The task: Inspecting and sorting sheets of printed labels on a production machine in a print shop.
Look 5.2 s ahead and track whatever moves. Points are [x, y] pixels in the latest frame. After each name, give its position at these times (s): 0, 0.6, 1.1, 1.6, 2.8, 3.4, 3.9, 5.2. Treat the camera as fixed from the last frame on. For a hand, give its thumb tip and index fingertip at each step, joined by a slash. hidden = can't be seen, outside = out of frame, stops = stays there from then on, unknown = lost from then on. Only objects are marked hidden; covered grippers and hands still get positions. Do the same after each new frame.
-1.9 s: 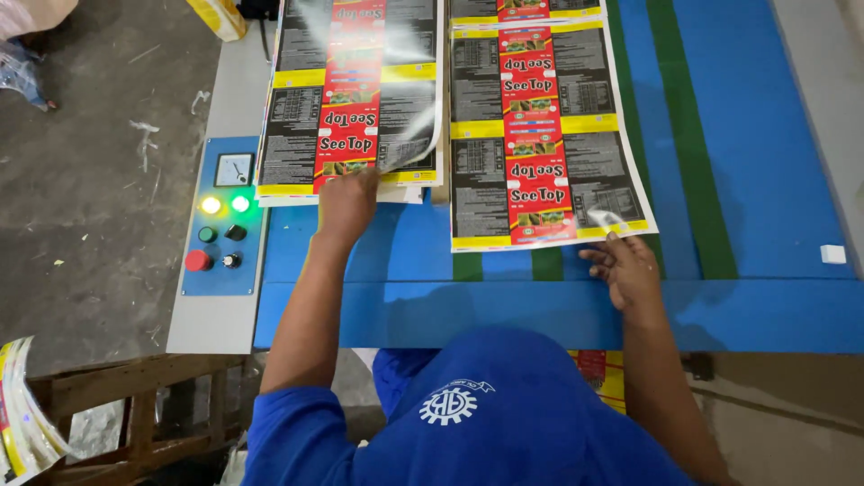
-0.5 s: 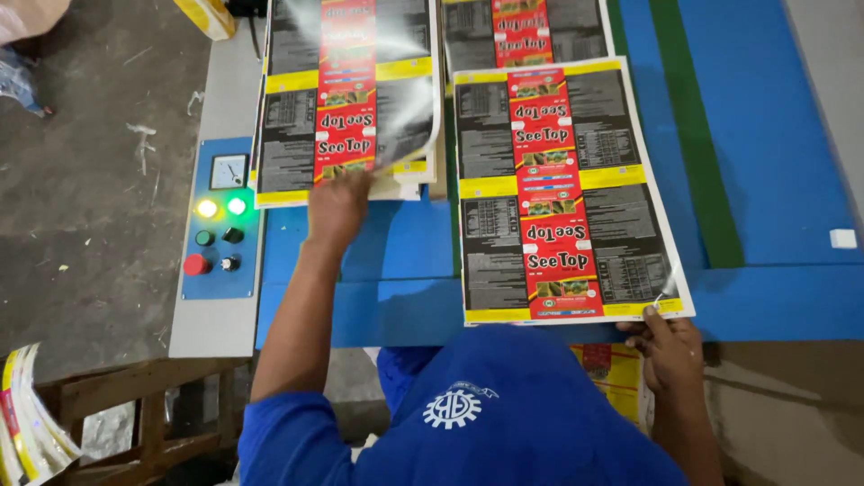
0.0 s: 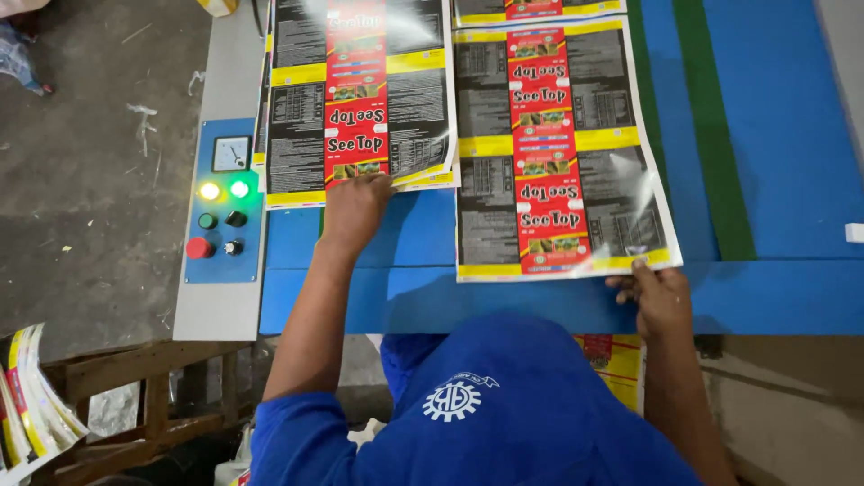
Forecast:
printed See Top label sheet: [545, 142] [573, 22] [573, 22] [573, 22] hidden hidden hidden hidden
printed See Top label sheet: [358, 70] [377, 97] [485, 146] [573, 157] [578, 8] [578, 8] [578, 8] hidden
printed See Top label sheet: hidden [276, 136] [276, 136] [355, 66] [384, 93] [506, 155] [576, 171] [551, 62]
printed See Top label sheet: hidden hidden hidden hidden [287, 149] [287, 149] [363, 74] [422, 130]
left hand: [391, 189]/[385, 188] [444, 225]/[452, 202] [431, 209]/[429, 192] [363, 177]/[366, 172] [430, 226]/[439, 206] [426, 221]/[416, 200] [374, 173]/[368, 180] [487, 261]/[498, 241]
right hand: [636, 261]/[629, 257] [570, 257]/[568, 237] [601, 260]/[596, 251] [666, 299]/[662, 288] [583, 262]/[582, 244] [624, 275]/[618, 270] [666, 306]/[660, 295] [552, 262]/[544, 242]

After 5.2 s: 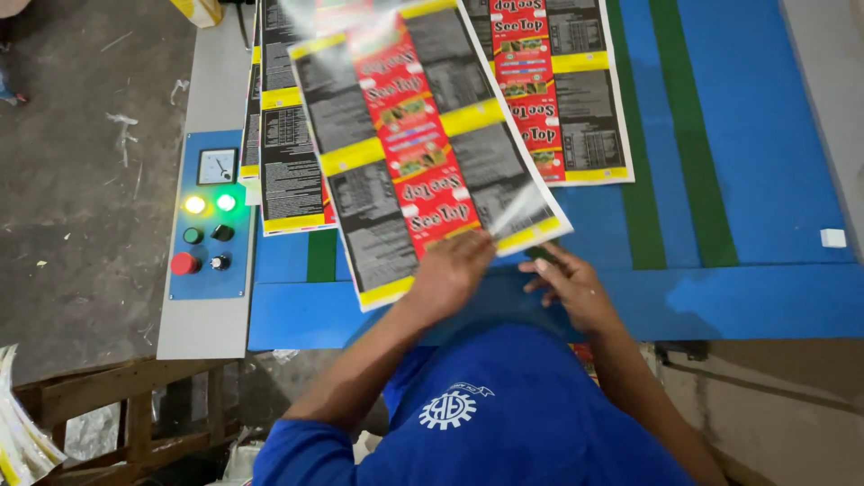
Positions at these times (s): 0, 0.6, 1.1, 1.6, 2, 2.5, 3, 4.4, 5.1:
printed See Top label sheet: [412, 138] [516, 149] [551, 165] [528, 134] [525, 63] [525, 63] hidden hidden hidden
printed See Top label sheet: [289, 135] [289, 135] [348, 83] [354, 92] [352, 74] [427, 141] [512, 141] [516, 77] outside
printed See Top label sheet: hidden hidden hidden hidden [406, 154] [406, 154] [406, 154] [342, 70] [326, 49]
left hand: [480, 265]/[491, 244] [407, 231]/[393, 194] [373, 184]/[370, 185] [388, 209]/[387, 205] [347, 181]/[343, 171] [499, 279]/[504, 257] [432, 244]/[416, 209] [377, 206]/[377, 191] [376, 205]/[378, 185]
right hand: [545, 265]/[537, 245] [629, 276]/[624, 268] [654, 301]/[646, 294] [621, 254]/[614, 250] [620, 234]/[628, 218] [540, 259]/[530, 253] [624, 274]/[618, 267] [619, 210]/[612, 209] [576, 138]/[578, 129]

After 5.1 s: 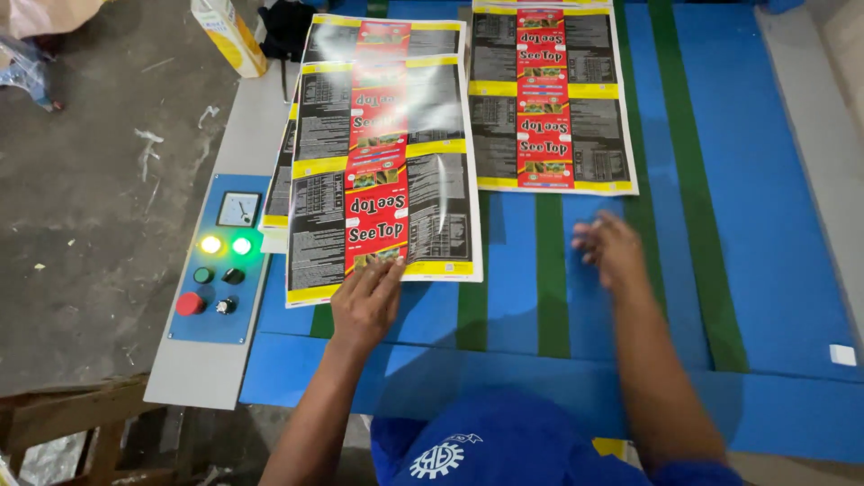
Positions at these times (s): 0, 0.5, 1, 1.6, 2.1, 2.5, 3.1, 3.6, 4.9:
printed See Top label sheet: [378, 157] [471, 222] [503, 333] [505, 227] [522, 107] [522, 107] [522, 107] [522, 107] hidden
printed See Top label sheet: hidden [339, 137] [339, 137] [348, 139] [346, 127] [471, 185] [555, 226] [546, 165] hidden
printed See Top label sheet: hidden hidden hidden hidden hidden [353, 120] [353, 120] [358, 131] [540, 240]
left hand: [395, 277]/[400, 259] [501, 336]/[503, 308] [398, 274]/[361, 227] [365, 250]/[366, 231] [362, 239]/[361, 230] [496, 317]/[504, 295] [400, 237]/[388, 209] [387, 232]/[387, 230] [439, 254]/[431, 225]
right hand: [594, 223]/[597, 212] [579, 312]/[571, 308] [659, 404]/[662, 384] [623, 297]/[626, 291] [601, 248]/[612, 233] [546, 297]/[541, 289] [631, 351]/[628, 345] [615, 269]/[609, 263] [636, 346]/[637, 338]

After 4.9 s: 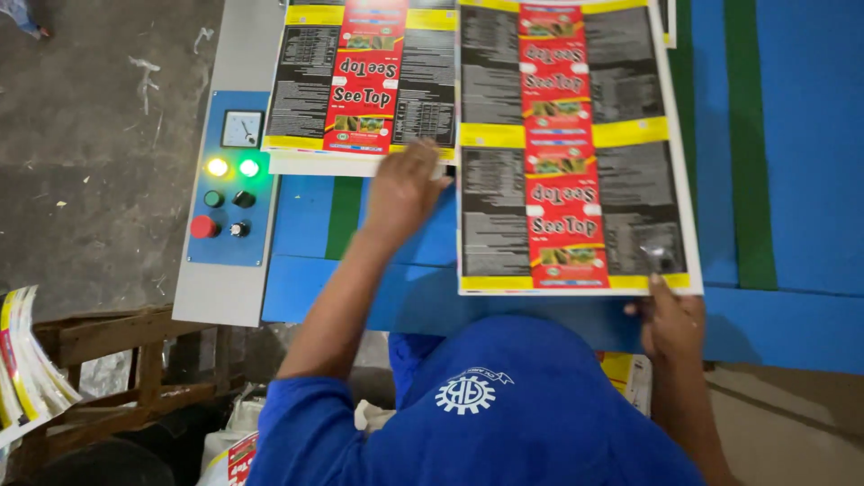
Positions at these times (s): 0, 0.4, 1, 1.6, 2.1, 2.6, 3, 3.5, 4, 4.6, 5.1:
printed See Top label sheet: [559, 135] [576, 151] [622, 27] [622, 27] [622, 27] [622, 27] hidden hidden hidden hidden hidden
printed See Top label sheet: [369, 47] [369, 47] [376, 44] [491, 128] [593, 161] [580, 134] outside stops
printed See Top label sheet: hidden hidden hidden [362, 28] [362, 28] [398, 49] [390, 70] [478, 132] [578, 169] [571, 156] outside
printed See Top label sheet: hidden hidden hidden hidden hidden hidden [239, 16] [239, 16] [239, 16] [375, 40] [408, 57]
left hand: [448, 181]/[439, 150] [414, 178]/[404, 145] [395, 174]/[397, 160] [479, 206]/[481, 187] [410, 173]/[396, 139] [409, 161]/[403, 166] [443, 212]/[446, 192] [496, 219]/[494, 191] [402, 160]/[403, 131] [415, 182]/[411, 186] [433, 203]/[435, 187]
right hand: [651, 276]/[653, 268] [660, 284]/[657, 274] [640, 215]/[642, 199] [605, 260]/[595, 255] [682, 307]/[675, 297] [654, 267]/[646, 265] [634, 260]/[634, 242] [622, 264]/[617, 255] [680, 313]/[677, 306] [648, 303]/[643, 296] [638, 258]/[647, 240]

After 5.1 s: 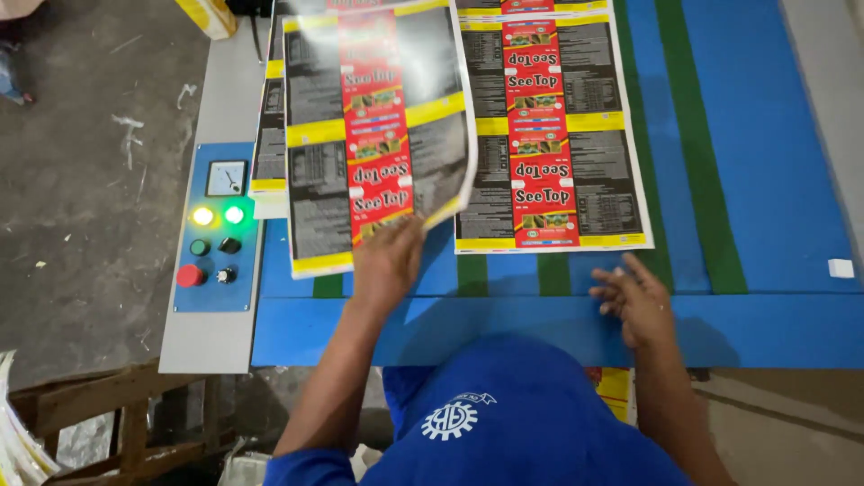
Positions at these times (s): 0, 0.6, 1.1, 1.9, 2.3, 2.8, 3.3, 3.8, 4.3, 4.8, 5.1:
printed See Top label sheet: [377, 121] [465, 182] [555, 193] [544, 172] [540, 130] [540, 130] hidden hidden hidden hidden hidden
printed See Top label sheet: [270, 128] [270, 128] [270, 128] [355, 93] [353, 101] [434, 159] [542, 168] [559, 182] [543, 132] [537, 74] [537, 74]
printed See Top label sheet: hidden hidden hidden hidden hidden [305, 144] [305, 144] [353, 96] [369, 98] [417, 140] [458, 156]
left hand: [418, 236]/[418, 221] [453, 230]/[450, 209] [395, 198]/[383, 173] [387, 208]/[388, 207] [377, 208]/[379, 201] [532, 295]/[532, 271] [421, 204]/[390, 160] [376, 172]/[371, 173] [402, 199]/[399, 196] [499, 268]/[499, 246] [491, 263]/[490, 231]
right hand: [619, 273]/[626, 255] [599, 291]/[594, 283] [667, 325]/[665, 316] [633, 299]/[628, 292] [622, 255]/[634, 239] [564, 271]/[558, 269] [665, 303]/[664, 298] [668, 319]/[665, 307] [636, 238]/[625, 238] [549, 278]/[541, 264] [579, 271]/[574, 262]

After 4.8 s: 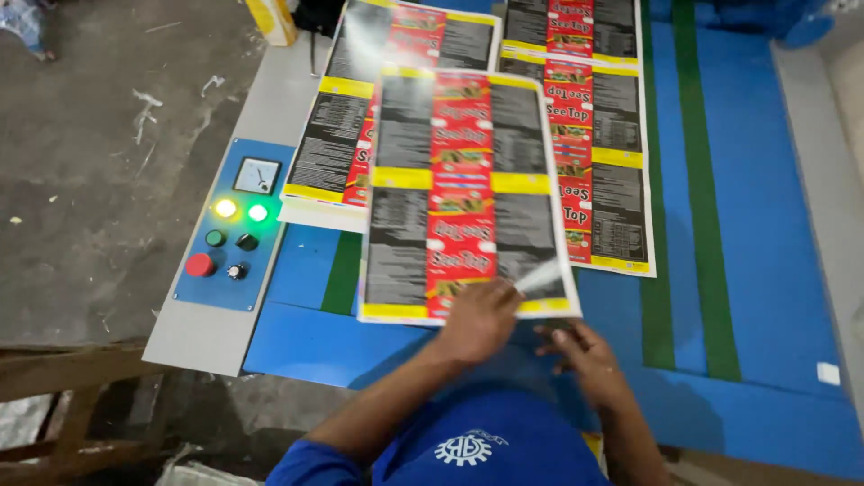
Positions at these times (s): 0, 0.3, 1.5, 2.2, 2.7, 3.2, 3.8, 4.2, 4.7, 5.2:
printed See Top label sheet: [462, 182] [494, 203] [572, 218] [556, 73] [556, 73] [556, 73] [556, 73] [556, 73] hidden hidden
printed See Top label sheet: [358, 94] [358, 94] [415, 119] [409, 233] [476, 253] [529, 268] [532, 214] [556, 162] stops
printed See Top label sheet: hidden hidden hidden [300, 183] [300, 183] [341, 130] [384, 124] [393, 124] [457, 213] [556, 245]
printed See Top label sheet: hidden hidden hidden hidden hidden hidden hidden [431, 206] [431, 206] [388, 133]
left hand: [516, 317]/[520, 295] [508, 310]/[512, 279] [414, 222]/[407, 220] [529, 330]/[526, 312] [462, 219]/[467, 197] [427, 186]/[431, 180] [386, 219]/[385, 215] [371, 208]/[373, 196] [462, 305]/[459, 289] [379, 229]/[380, 222]
right hand: [559, 334]/[551, 318] [589, 332]/[584, 323] [635, 340]/[630, 336] [585, 295]/[563, 295] unknown

